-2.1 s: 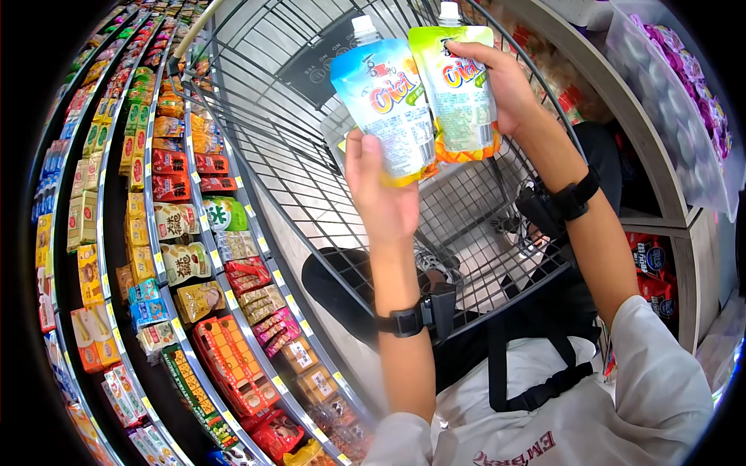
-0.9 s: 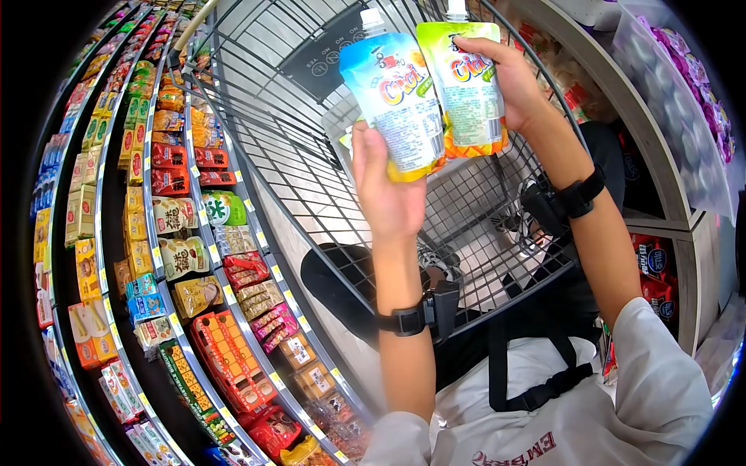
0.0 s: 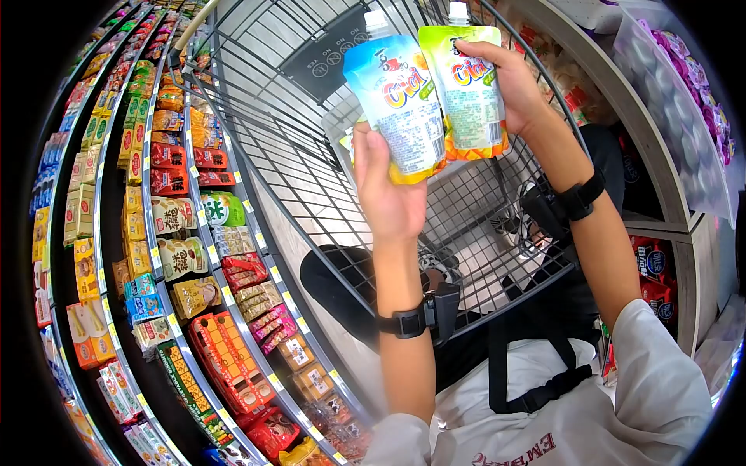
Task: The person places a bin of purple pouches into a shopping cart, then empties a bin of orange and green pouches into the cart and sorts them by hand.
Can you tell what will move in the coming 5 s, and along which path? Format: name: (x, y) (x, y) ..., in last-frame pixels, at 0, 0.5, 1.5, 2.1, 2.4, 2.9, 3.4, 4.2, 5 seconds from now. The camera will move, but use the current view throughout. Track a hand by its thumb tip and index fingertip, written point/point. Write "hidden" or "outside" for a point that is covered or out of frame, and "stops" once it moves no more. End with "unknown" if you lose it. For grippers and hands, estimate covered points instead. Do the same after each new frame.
blue jelly pouch: (397, 107) (392, 108) (386, 111) (384, 114) (384, 116) (382, 118) (385, 113) (451, 267) (451, 267)
green jelly pouch: (466, 91) (465, 92) (463, 96) (461, 99) (461, 100) (461, 103) (464, 102) (494, 196) (494, 196)
left hand: (365, 128)/(383, 111) (364, 130)/(377, 105) (355, 135)/(369, 104) unknown

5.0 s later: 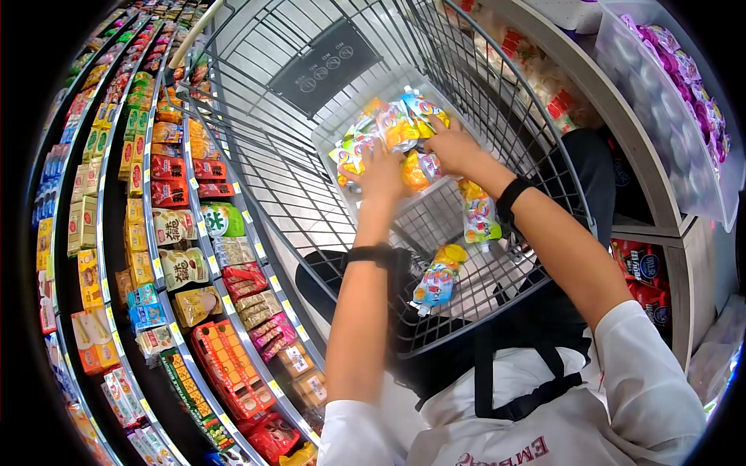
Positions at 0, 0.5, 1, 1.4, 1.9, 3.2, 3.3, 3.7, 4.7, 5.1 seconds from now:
orange jelly pouch: hidden (383, 134) (395, 151) (420, 123) (381, 142) (456, 266) stops
orange jelly pouch: hidden (422, 124) (427, 112) (460, 77) (451, 84) (474, 233) stops
green jelly pouch: hidden hidden hidden hidden hidden hidden hidden (349, 146) (367, 144) (366, 151)
orange jelly pouch: hidden hidden hidden hidden hidden hidden hidden (387, 122) (405, 124) (414, 108)
left hand: (410, 190)/(401, 155) (395, 145)/(368, 131) (411, 151)/(378, 162) (375, 147)/(348, 95) (366, 136)/(345, 112) (342, 129)/(363, 128) (373, 140)/(363, 127) (376, 168)/(369, 140) (373, 163)/(347, 131) (373, 164)/(350, 134)
right hand: (443, 167)/(425, 145) (434, 140)/(419, 111) (419, 58)/(362, 81) (446, 52)/(395, 52) (438, 34)/(388, 46) (424, 75)/(409, 102) (414, 125)/(409, 109) (413, 133)/(395, 127) (412, 141)/(396, 113) (416, 109)/(409, 95)

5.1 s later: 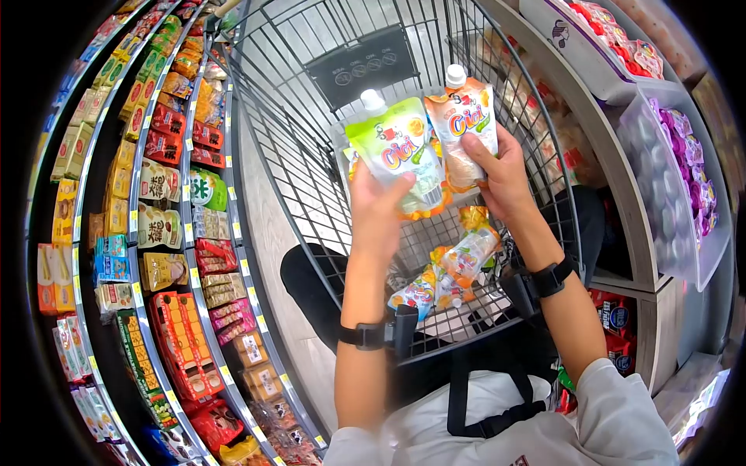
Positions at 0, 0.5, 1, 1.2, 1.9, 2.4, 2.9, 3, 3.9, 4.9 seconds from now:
green jelly pouch: (399, 157) (407, 184) (427, 265) (427, 265) (427, 265) (427, 265) (427, 265) (427, 265) hidden hidden
orange jelly pouch: (464, 132) (485, 177) (469, 227) stops
orange jelly pouch: hidden hidden hidden (426, 183) (413, 189) (390, 197) (384, 207) (382, 208) (398, 213) (407, 258)
blue jelly pouch: hidden hidden hidden hidden (430, 169) (489, 122) (489, 176) (488, 179) (481, 187) (472, 255)
left hand: (415, 171)/(395, 137) (383, 166)/(401, 155) (414, 189)/(415, 174) (420, 186)/(413, 163) (410, 200)/(410, 177) (338, 253)/(355, 209) (408, 237)/(359, 185) (411, 240)/(359, 186) (428, 252)/(372, 193) (341, 193)/(342, 186)
right hand: (465, 133)/(459, 118) (528, 112)/(483, 134) (454, 178)/(450, 170) (452, 175)/(448, 168) (443, 175)/(443, 169) (510, 102)/(464, 98) (496, 188)/(469, 148) (495, 191)/(468, 146) (480, 209)/(471, 156) (437, 163)/(409, 130)

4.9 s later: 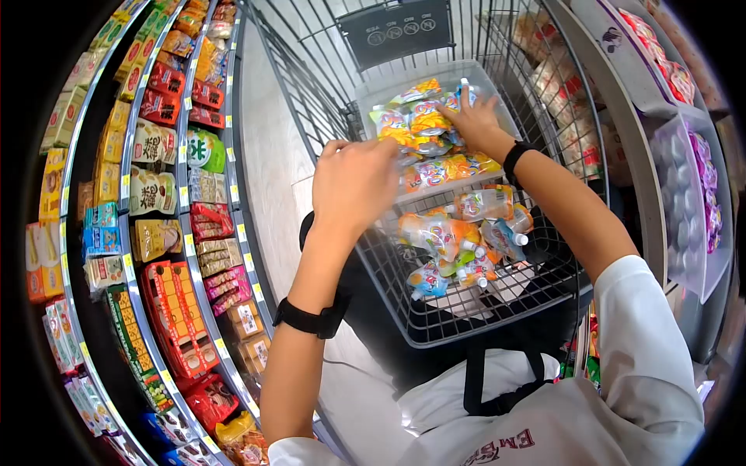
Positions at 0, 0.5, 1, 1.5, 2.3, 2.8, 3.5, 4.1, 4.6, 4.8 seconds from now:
pale blue drink pouch: (466, 96) (467, 96) (465, 97) (467, 113) (490, 267) (484, 277) (477, 265) (484, 263) (516, 264) (517, 259)
green jelly pouch: hidden hidden hidden (481, 87) (508, 187) (527, 236) (531, 231) (540, 231) (544, 226) (550, 226)
left hand: (386, 160)/(387, 152) (389, 164)/(391, 155) (385, 159)/(384, 155) (387, 136)/(381, 132) (502, 291)/(481, 225) (490, 305)/(473, 240) (476, 286)/(460, 239) (494, 289)/(468, 236) (491, 285)/(458, 229) (490, 290)/(480, 240)
right hand: (467, 138)/(443, 101) (461, 147)/(450, 111) (465, 129)/(454, 110) (492, 112)/(486, 94) (528, 310)/(556, 221) (536, 270)/(542, 246) (560, 260)/(573, 260) (574, 248)/(570, 252) (559, 245)/(572, 249) (559, 242)/(575, 249)

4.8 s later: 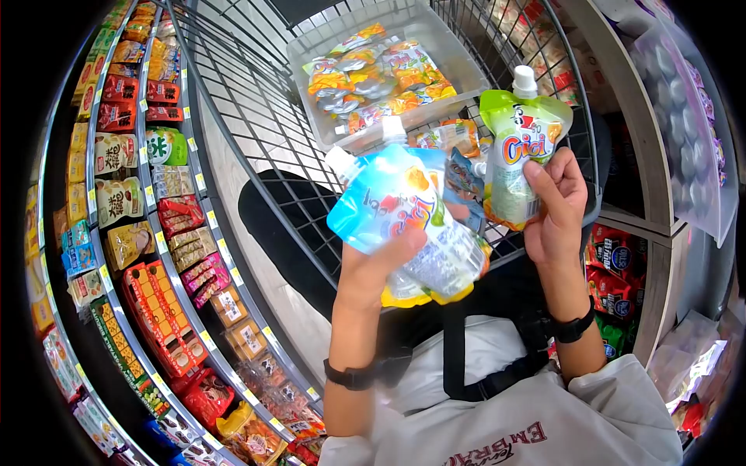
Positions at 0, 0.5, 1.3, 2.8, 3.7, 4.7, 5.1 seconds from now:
green jelly pouch: (521, 155) (522, 159) (521, 154) (446, 177) (446, 177) hidden hidden
blue jelly pouch: (379, 245) (376, 247) (378, 215) (393, 174) (393, 174) hidden hidden
green jelly pouch: hidden hidden hidden hidden outside (452, 228) (470, 245)
orange jelly pouch: hidden hidden hidden hidden (347, 12) (351, 211) (382, 218)
bunch of blue and green jelly pouches: hidden hidden hidden hidden (388, 43) (351, 268) (358, 267)
left hand: (425, 232)/(415, 169) (421, 249)/(428, 177) (385, 204)/(367, 149) (339, 214)/(349, 204) (335, 206)/(321, 169) (350, 229)/(352, 181) (380, 238)/(366, 184)
right hand: (528, 163)/(552, 172) (525, 170)/(554, 179) (526, 161)/(551, 170) (346, 100)/(312, 65) (407, 1)/outside (466, 257)/(461, 178) (478, 212)/(458, 192)

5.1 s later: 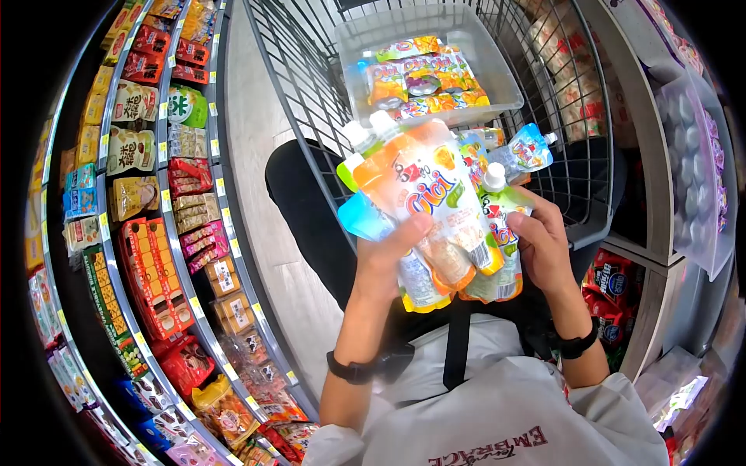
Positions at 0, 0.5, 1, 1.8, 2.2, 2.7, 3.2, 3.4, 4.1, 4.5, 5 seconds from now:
green jelly pouch: (499, 239) (502, 237) (491, 217) (494, 171) stops
orange jelly pouch: (429, 198) (423, 201) (421, 209) (432, 206) (455, 200) (529, 169) (529, 169) (529, 169) (529, 169) hidden hidden
bunch of blue and green jelly pouches: (394, 242) (392, 246) (388, 249) (397, 246) (406, 236) (412, 229) (417, 226) (419, 226) (446, 184) (409, 170) (409, 170)
left hand: (425, 216)/(410, 167) (426, 220)/(414, 172) (429, 221)/(417, 179) (438, 220)/(427, 175) (441, 217)/(434, 180) (431, 219)/(438, 184) (444, 219)/(439, 183) (445, 220)/(438, 185) (454, 193)/(415, 145) (410, 197)/(417, 159) (403, 204)/(411, 192)
right hand: (510, 211)/(491, 191) (514, 204)/(498, 190) (540, 175)/(507, 181) (556, 164)/(561, 143) (476, 225)/(481, 185) (445, 261)/(464, 186) (432, 266)/(454, 184) (434, 261)/(456, 186) (485, 109)/(488, 84) (413, 70)/(455, 63) (422, 73)/(452, 77)

